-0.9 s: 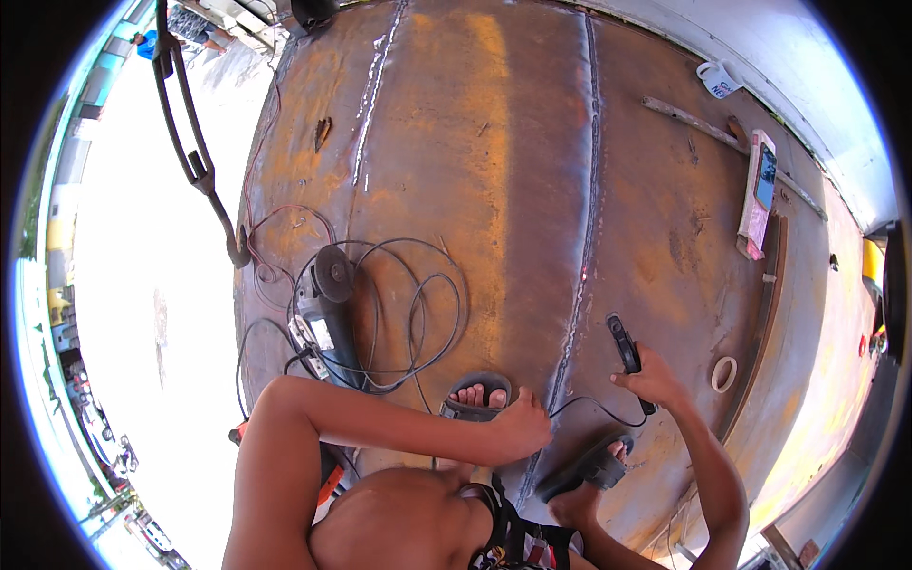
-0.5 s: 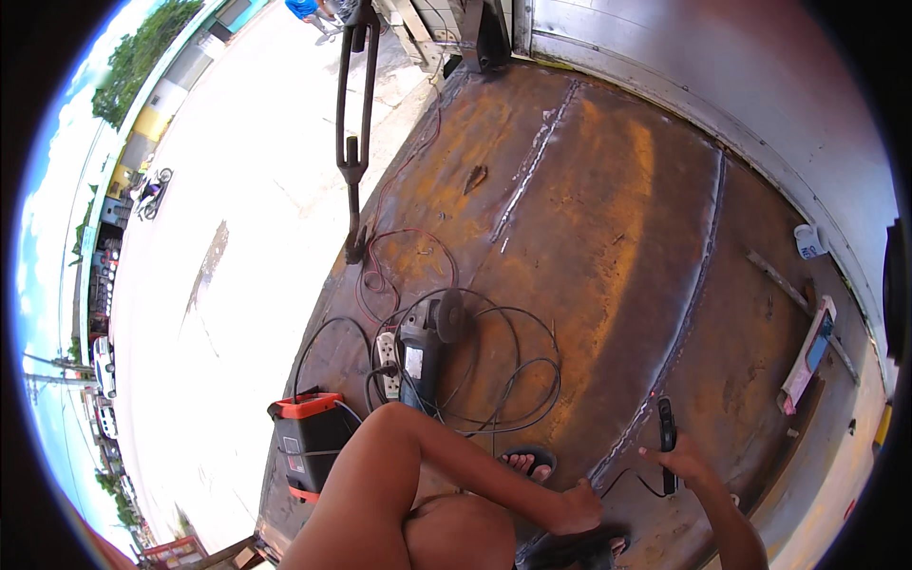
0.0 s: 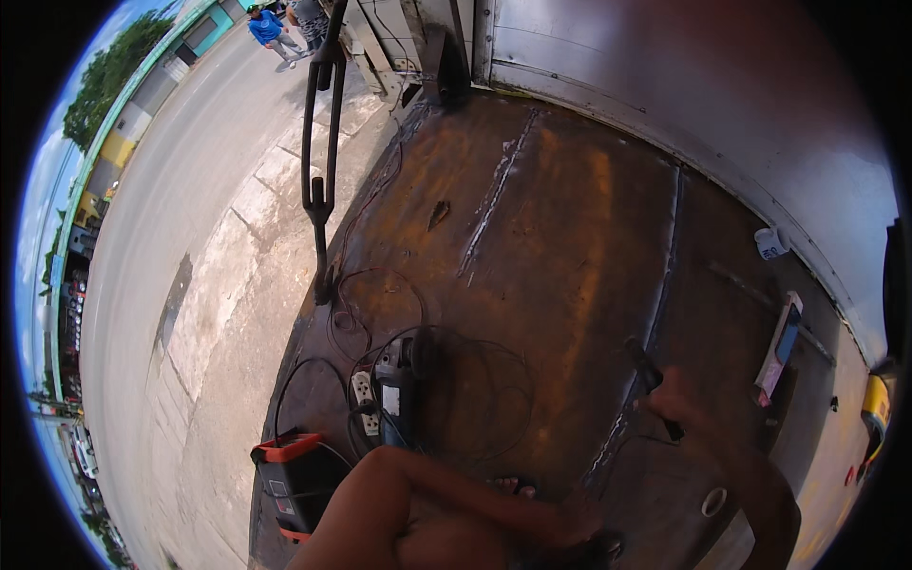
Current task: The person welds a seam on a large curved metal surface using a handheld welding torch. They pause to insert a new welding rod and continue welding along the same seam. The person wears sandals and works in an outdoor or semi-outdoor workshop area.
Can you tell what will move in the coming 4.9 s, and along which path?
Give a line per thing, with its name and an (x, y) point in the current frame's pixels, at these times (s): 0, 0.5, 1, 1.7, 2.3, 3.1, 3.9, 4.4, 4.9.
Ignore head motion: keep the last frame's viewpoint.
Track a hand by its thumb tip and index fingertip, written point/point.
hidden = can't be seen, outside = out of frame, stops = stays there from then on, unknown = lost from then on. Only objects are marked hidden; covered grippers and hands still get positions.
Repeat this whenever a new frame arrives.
black welding electrode holder with cable: (653, 385) (717, 470) (631, 549) (638, 548) (647, 538) (644, 525) (664, 467) (648, 488) (639, 514)
thin welding rod: hidden hidden hidden hidden hidden (741, 440) (580, 463) (587, 479) (625, 496)
left hand: (575, 538)/(573, 523) (571, 532)/(562, 507) (572, 497)/(572, 462) (734, 389)/(737, 384) (748, 389)/(755, 392) (726, 477)/(729, 481) (598, 439)/(591, 440) (606, 481)/(594, 478) (642, 499)/(633, 489)
right hand: (630, 412)/(642, 410) (700, 471)/(706, 470) (633, 544)/(627, 543) (639, 550)/(628, 543) (654, 541)/(638, 532) (650, 532)/(637, 520) (664, 468)/(655, 466) (647, 489)/(637, 488) (639, 509)/(624, 517)

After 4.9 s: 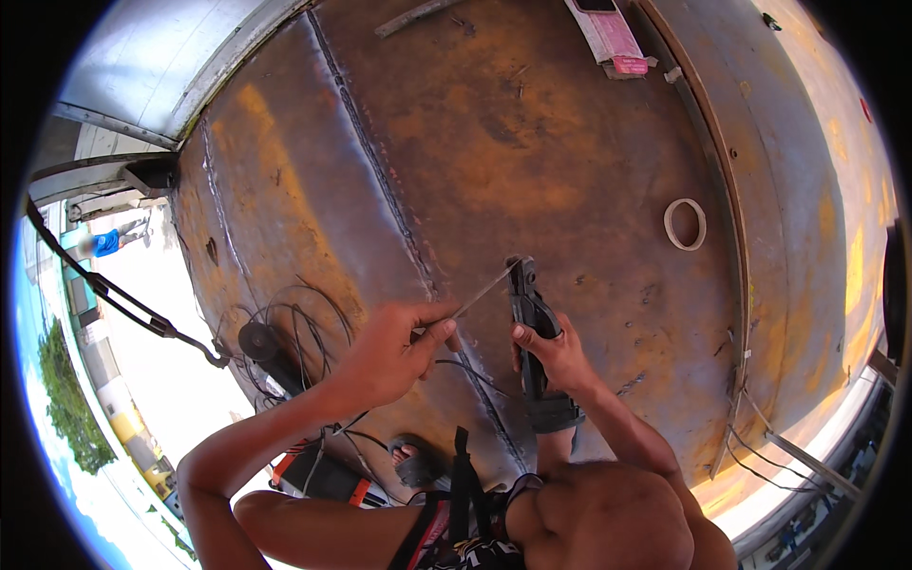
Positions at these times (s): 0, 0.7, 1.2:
black welding electrode holder with cable: (530, 325) (505, 329) (541, 384)
thin welding rod: (423, 333) (387, 346) (396, 363)
left hand: (451, 324)/(456, 309) (410, 342)/(423, 323) (426, 364)/(452, 348)
right hand: (508, 324)/(517, 338) (486, 356)/(508, 345) (523, 412)/(541, 400)

